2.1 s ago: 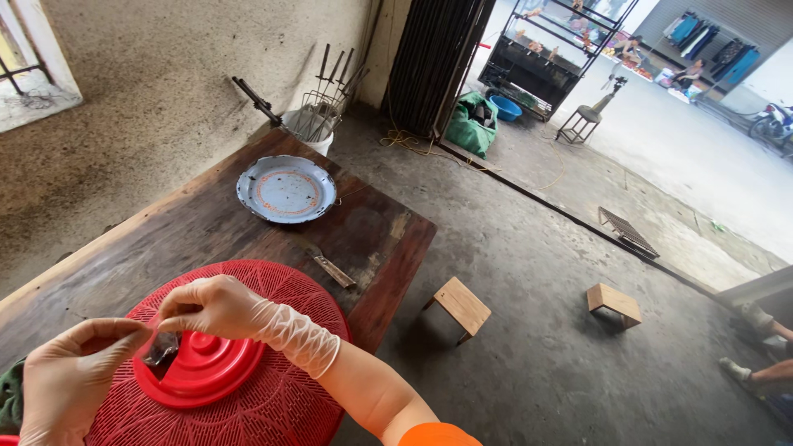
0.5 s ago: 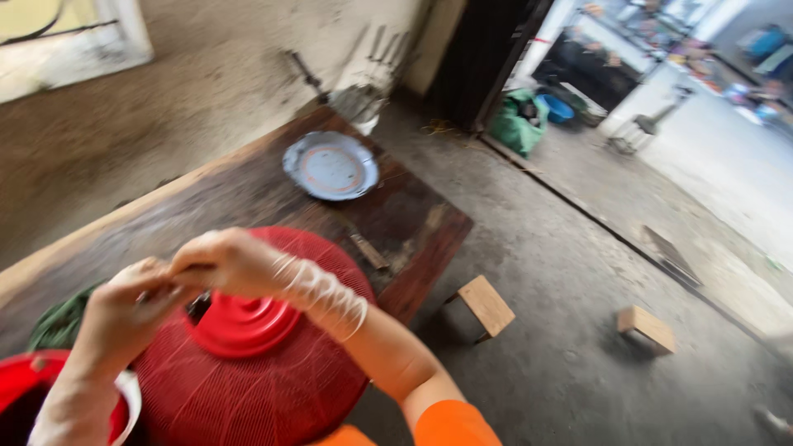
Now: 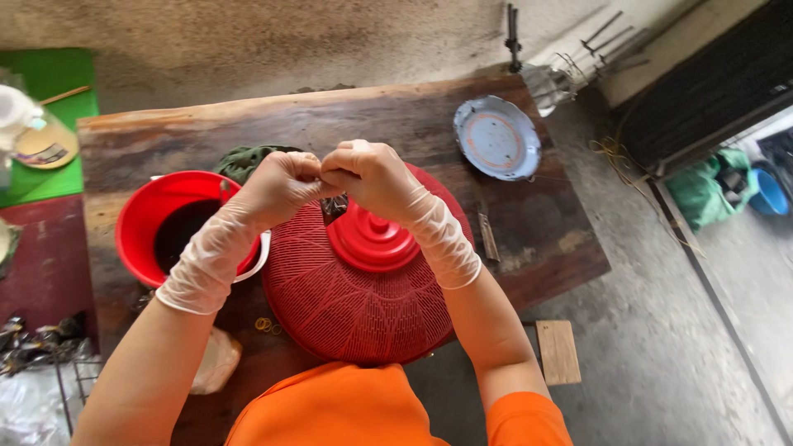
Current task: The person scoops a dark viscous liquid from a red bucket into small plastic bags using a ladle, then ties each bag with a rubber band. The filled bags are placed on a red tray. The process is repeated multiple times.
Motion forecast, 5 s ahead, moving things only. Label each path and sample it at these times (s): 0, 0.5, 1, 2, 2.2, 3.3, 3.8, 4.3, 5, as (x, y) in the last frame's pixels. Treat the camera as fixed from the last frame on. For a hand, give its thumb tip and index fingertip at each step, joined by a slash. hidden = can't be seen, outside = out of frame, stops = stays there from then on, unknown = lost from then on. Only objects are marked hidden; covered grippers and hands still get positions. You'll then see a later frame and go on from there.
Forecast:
small plastic sauce bag: (333, 206) (293, 183) (296, 170) (271, 188) (257, 203) (261, 219) (268, 212) (260, 205) (247, 208)
left hand: (338, 190)/(334, 186) (289, 158)/(292, 163) (284, 148)/(286, 149) (261, 172)/(263, 159) (271, 188)/(264, 154) (261, 196)/(271, 193) (261, 197)/(261, 193) (246, 195)/(244, 191) (236, 191)/(223, 174)
right hand: (327, 177)/(326, 172) (301, 206)/(313, 130) (316, 148)/(296, 151) (284, 182)/(266, 160) (283, 184)/(239, 177) (283, 197)/(256, 181) (272, 184)/(252, 172) (253, 184)/(248, 177) (248, 194)/(240, 188)

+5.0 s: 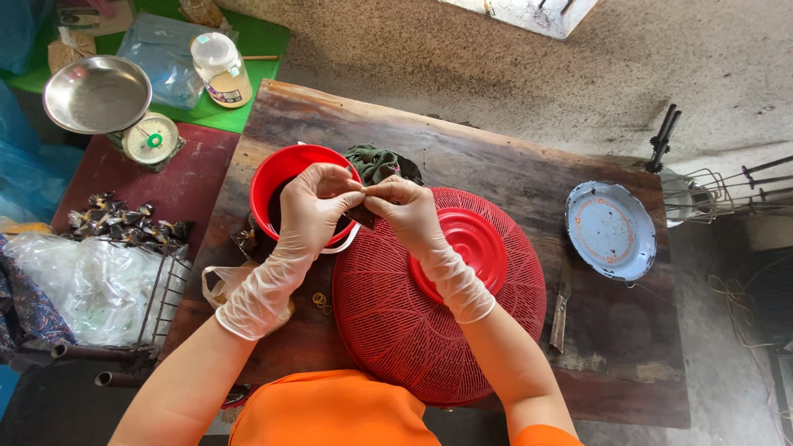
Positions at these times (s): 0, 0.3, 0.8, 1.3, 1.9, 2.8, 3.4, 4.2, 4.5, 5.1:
small plastic sauce bag: (362, 213) (356, 215) (287, 227) (254, 243) (285, 247) (321, 252) (400, 247) (327, 220) (319, 223) (323, 208)
yellow rubber band: hidden hidden hidden hidden (324, 275) (322, 227) (373, 252) (329, 202) (316, 206) (314, 217)
left hand: (361, 195)/(358, 178) (349, 200)/(348, 197) (278, 219)/(273, 216) (242, 237)/(236, 234) (278, 236)/(270, 233) (313, 244)/(309, 235) (378, 230)/(378, 225) (317, 208)/(305, 203) (309, 202)/(298, 202) (300, 207)/(313, 200)
right hand: (367, 201)/(363, 193) (358, 204)/(357, 197) (326, 292)/(325, 290) (322, 289)/(324, 289) (327, 277)/(325, 271) (327, 223)/(326, 217) (369, 266)/(369, 277) (331, 210)/(334, 211) (337, 207)/(330, 212) (316, 229)/(313, 218)

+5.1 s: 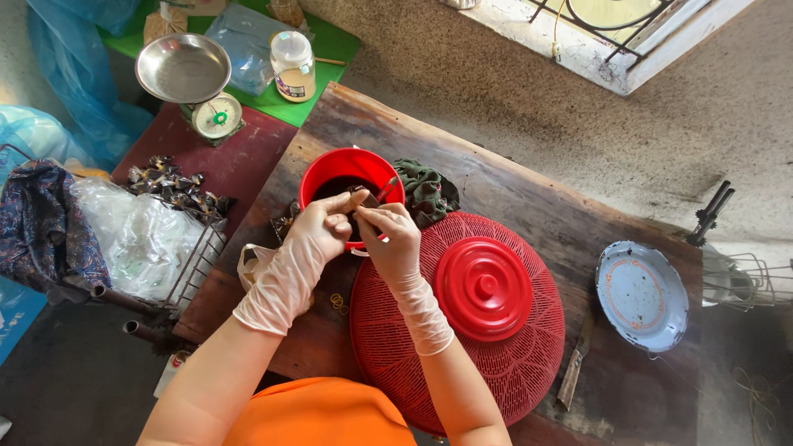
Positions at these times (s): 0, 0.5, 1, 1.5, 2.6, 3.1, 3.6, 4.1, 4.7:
small plastic sauce bag: (367, 201) (365, 198) (354, 197) (351, 212) (298, 216) (258, 212) (264, 218) stops
yellow rubber band: (357, 208) (367, 204) (352, 210) (356, 209) (311, 210) hidden hidden hidden hidden
left hand: (343, 196)/(357, 192) (348, 199)/(360, 193) (342, 199)/(346, 199) (346, 210)/(344, 207) (315, 225)/(314, 205) (263, 213)/(256, 212) (260, 217)/(262, 221) (281, 264)/(270, 247) (263, 242)/(259, 251)
right hand: (359, 219)/(359, 208) (366, 210)/(368, 200) (351, 227)/(363, 237) (371, 210)/(355, 196) (349, 195)/(339, 193) (364, 213)/(356, 212) (284, 265)/(283, 262) (283, 271)/(296, 269) (279, 278)/(281, 274)

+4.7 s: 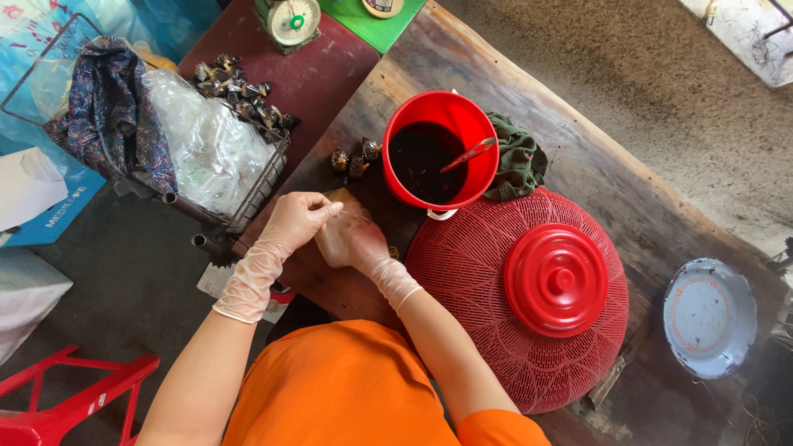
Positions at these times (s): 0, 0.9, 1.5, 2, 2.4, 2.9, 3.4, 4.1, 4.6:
small plastic sauce bag: hidden (348, 227) (374, 203) (423, 223) (449, 247) (473, 236) (458, 265) (440, 289) (458, 226)
translucent carrier bag of small bags: (343, 233) (336, 237) (337, 262) stops
left hand: (339, 208)/(331, 215) (337, 197)/(333, 210) (341, 174)/(335, 201) (403, 213)/(410, 213) (456, 240)/(455, 234) (472, 222)/(462, 243) (487, 234)/(493, 220) (470, 257)/(458, 252) (455, 214)/(450, 197)
right hand: (339, 238)/(341, 233) (345, 235)/(351, 231) (387, 196)/(385, 197) (433, 205)/(450, 166) (478, 220)/(473, 217) (510, 221)/(504, 214) (483, 247)/(500, 231) (472, 264)/(465, 258) (462, 230)/(469, 216)

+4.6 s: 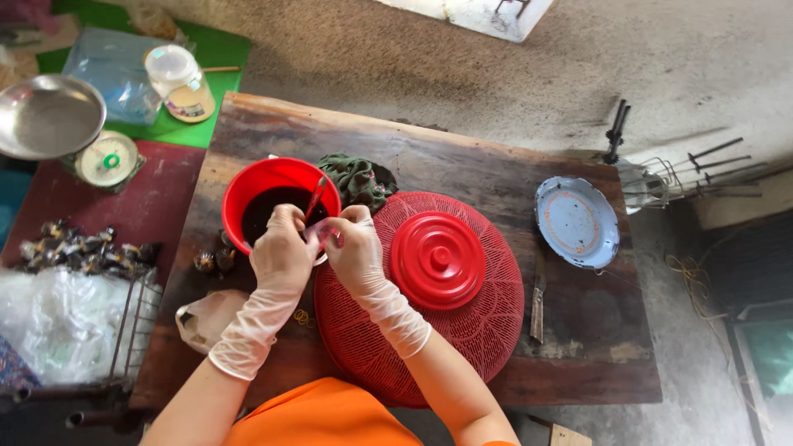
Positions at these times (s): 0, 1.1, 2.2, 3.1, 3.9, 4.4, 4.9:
small plastic sauce bag: (322, 235) (311, 245) (254, 222) (247, 210) stops
metal ladle: (315, 198) (315, 198) (326, 202) (300, 218) (295, 227) (308, 239) (307, 200)
left hand: (314, 227)/(301, 215) (306, 250)/(308, 239) (226, 228)/(237, 211) (240, 216)/(239, 205) (239, 211)/(247, 195) (253, 215)/(253, 203) (251, 221)/(253, 203)
right hand: (328, 237)/(327, 222) (313, 234)/(316, 213) (340, 194)/(329, 175) (302, 220)/(312, 217) (296, 218)/(296, 209) (318, 233)/(317, 221) (322, 223)/(318, 209)

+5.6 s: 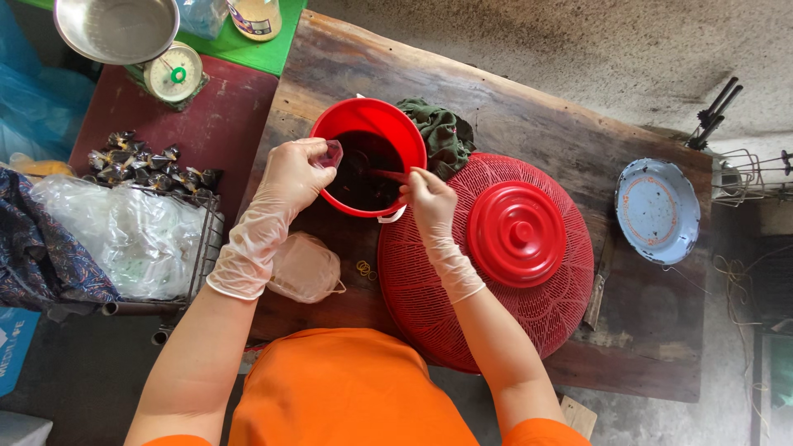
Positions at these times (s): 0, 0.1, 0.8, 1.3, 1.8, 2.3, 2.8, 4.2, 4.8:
small plastic sauce bag: (330, 155) (329, 155) (336, 161) (355, 172) (363, 165) (360, 160) (355, 158) (377, 163) (370, 184)
metal ladle: (384, 173) (389, 175) (407, 179) (416, 166) (412, 168) (404, 174) (426, 166) hidden hidden
left hand: (331, 169)/(332, 146) (331, 169)/(332, 146) (336, 174)/(336, 154) (362, 180)/(360, 165) (366, 172)/(365, 160) (362, 169)/(360, 157) (355, 167)/(356, 146) (376, 177)/(379, 165) (358, 166)/(361, 167)
right hand: (413, 174)/(409, 165) (428, 172)/(421, 168) (467, 173)/(457, 169) (485, 177)/(475, 164) (448, 218)/(453, 203) (439, 235)/(440, 226) (470, 212)/(474, 197) (381, 167)/(379, 168) (383, 173)/(380, 173)

